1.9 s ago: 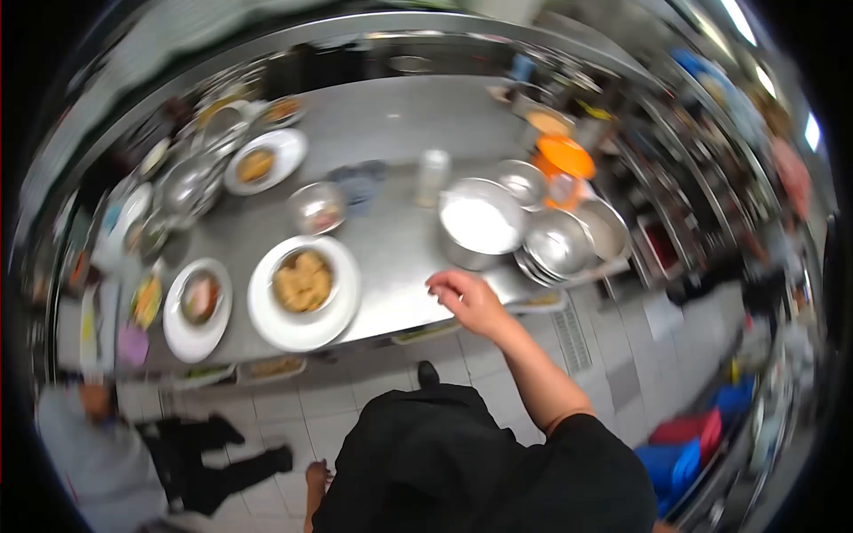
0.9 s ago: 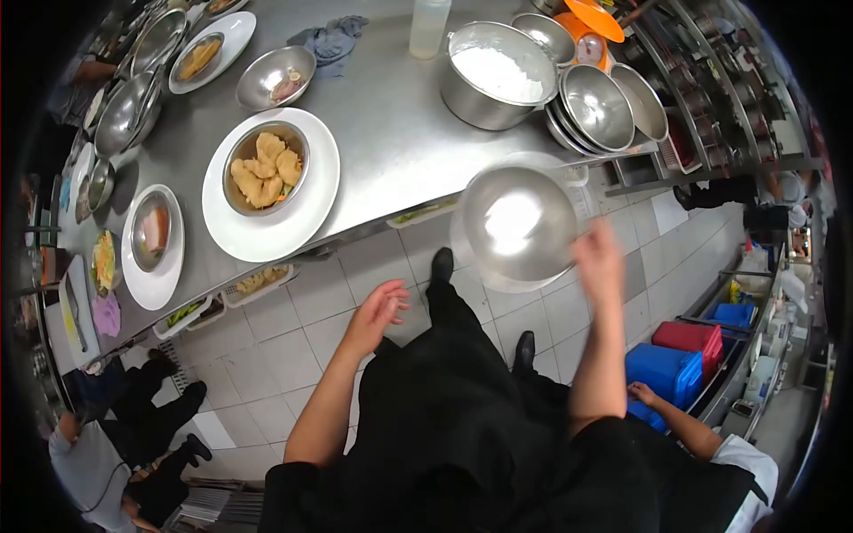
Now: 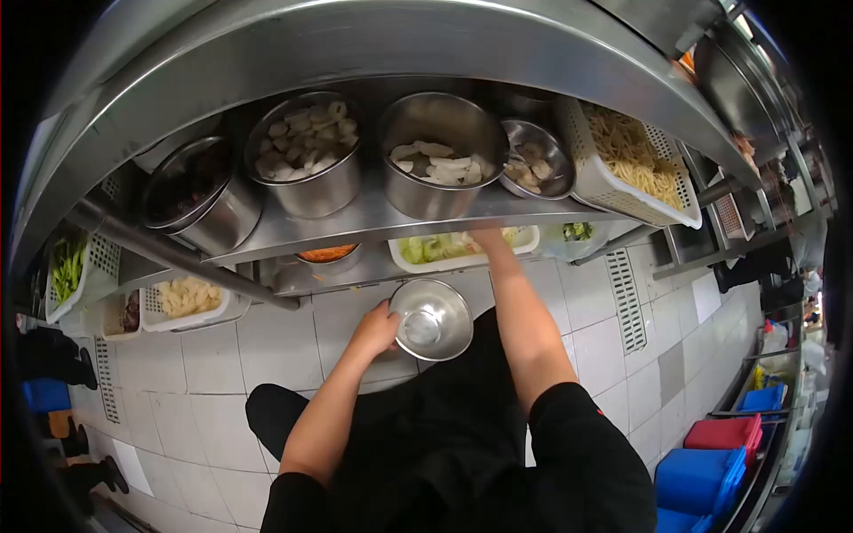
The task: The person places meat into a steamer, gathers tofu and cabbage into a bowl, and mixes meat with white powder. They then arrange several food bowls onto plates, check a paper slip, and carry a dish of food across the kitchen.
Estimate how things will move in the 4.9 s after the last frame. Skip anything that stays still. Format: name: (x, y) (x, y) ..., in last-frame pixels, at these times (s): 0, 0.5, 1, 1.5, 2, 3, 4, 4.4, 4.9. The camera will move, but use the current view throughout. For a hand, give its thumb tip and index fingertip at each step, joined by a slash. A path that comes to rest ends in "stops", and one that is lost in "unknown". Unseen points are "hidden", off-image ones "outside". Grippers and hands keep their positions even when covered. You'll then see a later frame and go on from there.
steel bowl for cabbage and carrot: (431, 320) (425, 318) (413, 316) (380, 324) (330, 331) (440, 421) (700, 367) (628, 426) (600, 474)
left hand: (393, 311)/(390, 305) (389, 311)/(388, 300) (375, 309)/(375, 304) (345, 320)/(345, 310) (299, 338)/(301, 328) (381, 411)/(377, 398) (676, 399)/(659, 374) (594, 482)/(571, 459) (570, 526)/(541, 509)
right hand: (456, 215)/(463, 198) (426, 288)/(422, 258) (447, 234)/(444, 221) (391, 327)/(375, 320) (323, 225)/(328, 217) (466, 434)/(462, 421) unknown

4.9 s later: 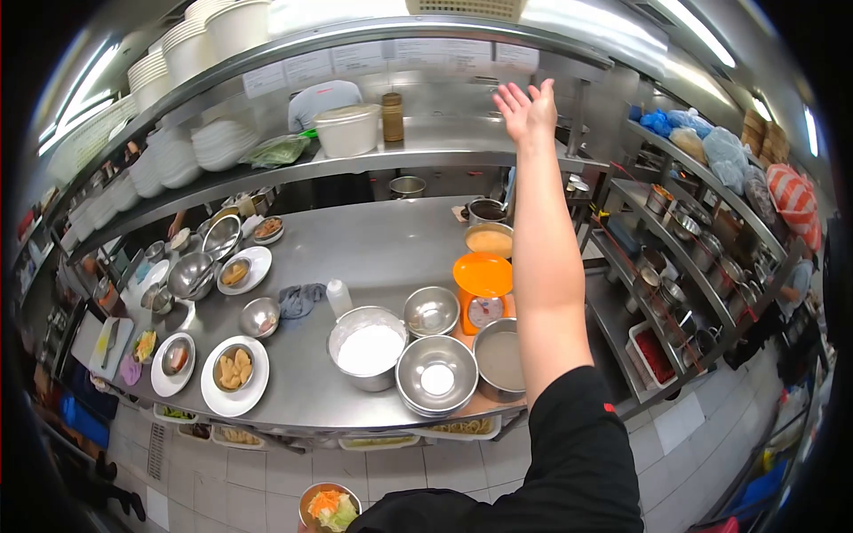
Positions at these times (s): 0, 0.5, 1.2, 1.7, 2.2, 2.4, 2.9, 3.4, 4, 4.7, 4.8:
steel bowl for cabbage and carrot: (329, 509) (227, 487) (117, 294) (172, 271) stops
steel bowl of green stalks: (160, 300) (160, 300) (160, 300) (160, 300) (152, 307) (148, 297) (172, 355) (173, 395) (167, 399) (160, 388) (158, 387)
large white plate: (173, 364) (173, 364) (173, 364) (173, 364) (173, 364) (173, 364) (175, 368) (185, 353) stops
steel bowl with pork belly: (175, 356) (175, 356) (175, 356) (175, 356) (175, 356) (175, 356) (175, 356) (175, 356) (194, 349) (134, 384) (137, 384)
left hand: (311, 514)/(311, 510) (210, 499)/(210, 489) (132, 453)/(141, 454) (132, 462)/(140, 469) (105, 365)/(111, 370) (113, 351)/(118, 357) (157, 375)/(165, 379) (167, 360)/(174, 358) (184, 343)/(190, 344) (127, 376)/(133, 375) (131, 377)/(136, 375)
right hand: (549, 80)/(526, 83) (239, 462)/(246, 459) (128, 295)/(129, 296) (177, 271)/(184, 276) (167, 305)/(173, 298) (163, 298)/(170, 290) (191, 365)/(198, 358) (191, 402)/(197, 398) (182, 406)/(189, 403) (169, 391)/(177, 385) (167, 390)/(176, 384)

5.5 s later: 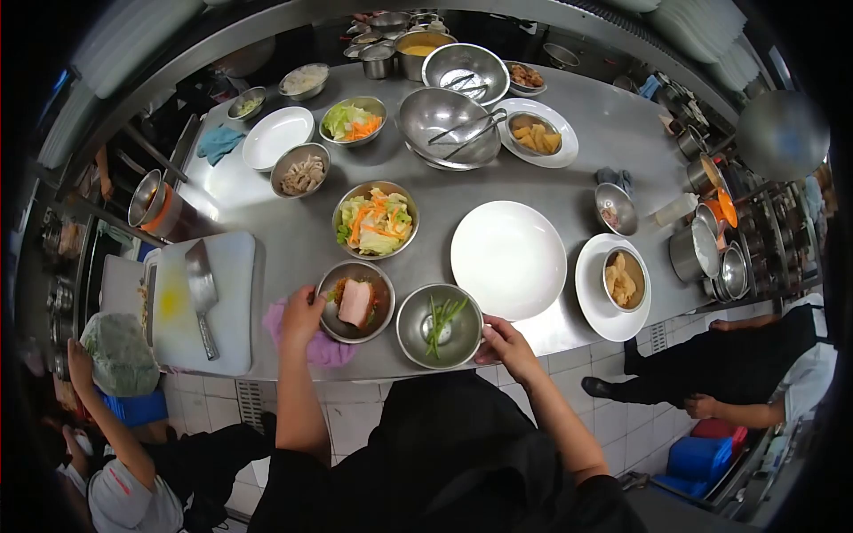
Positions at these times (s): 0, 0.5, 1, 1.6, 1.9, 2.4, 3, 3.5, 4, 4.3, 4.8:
steel bowl for tofu slices: (706, 222) (706, 222) (706, 222) (706, 222) (706, 222) (706, 222) (706, 222) (706, 222) (706, 225) (736, 213) (650, 367)
left hand: (321, 291)/(318, 290) (350, 207)/(344, 196) (666, 300)/(666, 285) (626, 344)/(620, 332) (705, 364)/(729, 347) (740, 364)/(757, 357) (636, 366)/(624, 359) (571, 358)/(564, 363) (594, 397)/(590, 400) (616, 382)/(611, 383) (647, 375)/(637, 366)
right hand: (487, 328)/(480, 318) (554, 349)/(546, 345) (664, 383)/(659, 378) (614, 374)/(611, 372) (628, 371)/(626, 367) (684, 351)/(682, 349) (765, 295)/(762, 291) (730, 230)/(730, 227) (720, 220)/(718, 220) (749, 219)/(746, 213) (684, 351)/(681, 342)

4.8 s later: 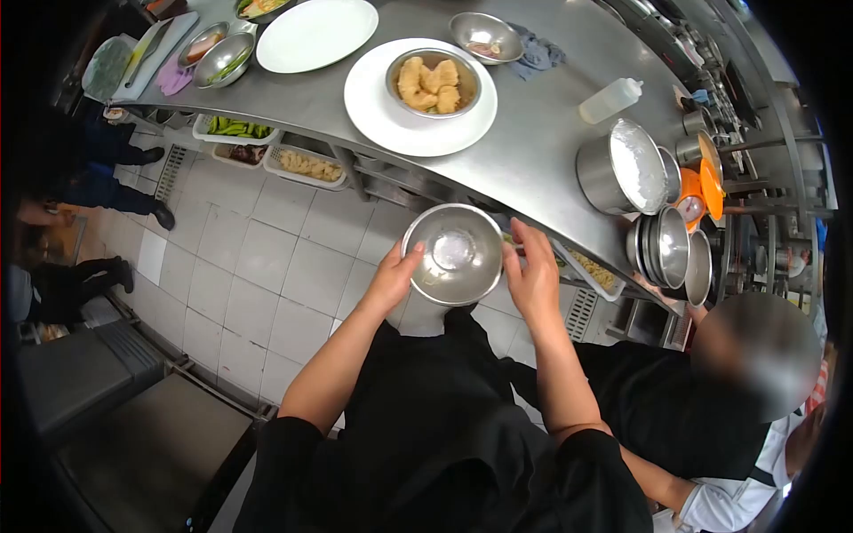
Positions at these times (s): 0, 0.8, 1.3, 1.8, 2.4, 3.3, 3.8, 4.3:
steel bowl for tofu slices: (453, 253) (389, 235) (440, 234) (439, 238) (411, 236) (404, 226) (351, 241) (250, 117)
left hand: (423, 241)/(426, 231) (371, 231)/(369, 229) (420, 224)/(418, 222) (418, 225)/(417, 220) (388, 228)/(389, 224) (375, 218)/(378, 217) (306, 224)/(316, 223) (220, 116)/(225, 118)
right hand: (511, 250)/(511, 228) (504, 200)/(507, 192) (509, 175)/(515, 168) (482, 162)/(490, 152) (432, 138)/(436, 131) (413, 203)/(408, 194) (439, 217)/(432, 214) (334, 67)/(333, 55)

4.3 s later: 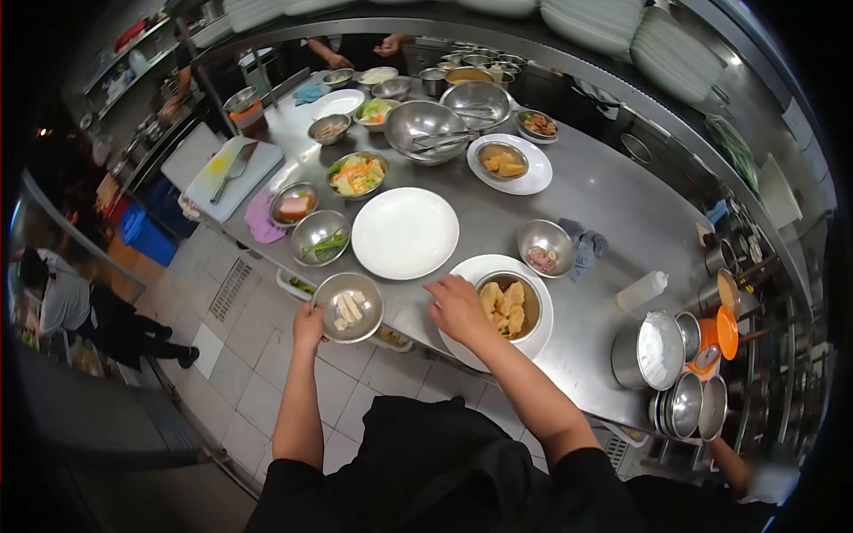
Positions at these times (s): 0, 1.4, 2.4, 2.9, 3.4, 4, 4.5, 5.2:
steel bowl for tofu slices: (348, 308) (392, 278) stops
wide-rimmed white plate: (496, 312) (494, 315) (525, 247) (532, 234) stops
steel bowl of fried pieces: (507, 305) (508, 307) (544, 236) (543, 224) stops
steel bowl with raw meat slices: (545, 248) (545, 248) (511, 237) (492, 319) (531, 310) stops
left hand: (322, 303)/(325, 303) (372, 278)/(364, 279) (482, 220)/(486, 217) (470, 304)/(472, 301) (478, 293)/(477, 287) (488, 346)/(485, 331) stops
right hand: (432, 300)/(431, 288) (526, 353)/(526, 351) (553, 284)/(552, 283) (565, 261)/(564, 267) (629, 322)/(629, 314) (591, 360)/(589, 362) (591, 362)/(588, 359) unknown

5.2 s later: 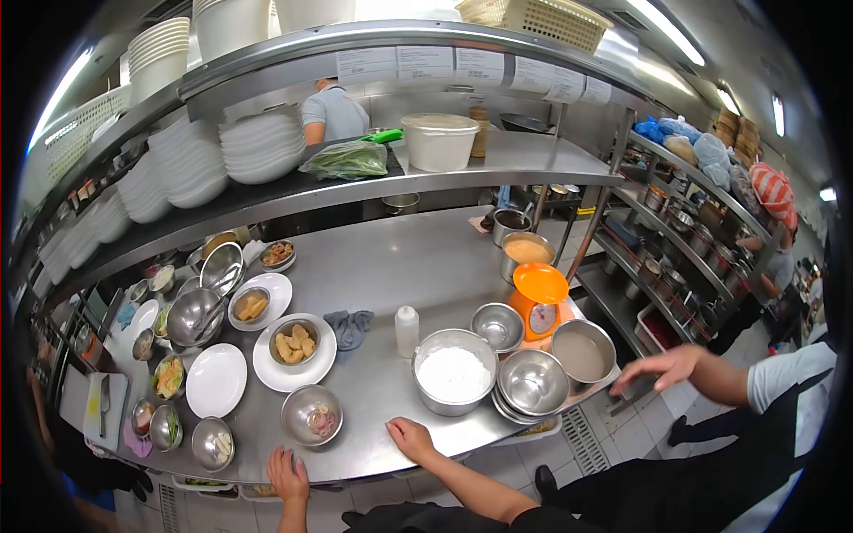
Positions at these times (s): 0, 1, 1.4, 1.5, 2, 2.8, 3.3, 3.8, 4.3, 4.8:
spike of paper slips: hidden hidden hidden hidden hidden (86, 141) (126, 109) (109, 123) (104, 140) (146, 268)
left hand: (299, 459)/(289, 451) (299, 459)/(291, 451) (300, 459)/(291, 451) (300, 459)/(290, 451) (295, 460)/(288, 452) (71, 152)/(72, 150) (111, 96)/(118, 93) (94, 132)/(101, 101) (88, 165)/(77, 149) (122, 259)/(136, 254)

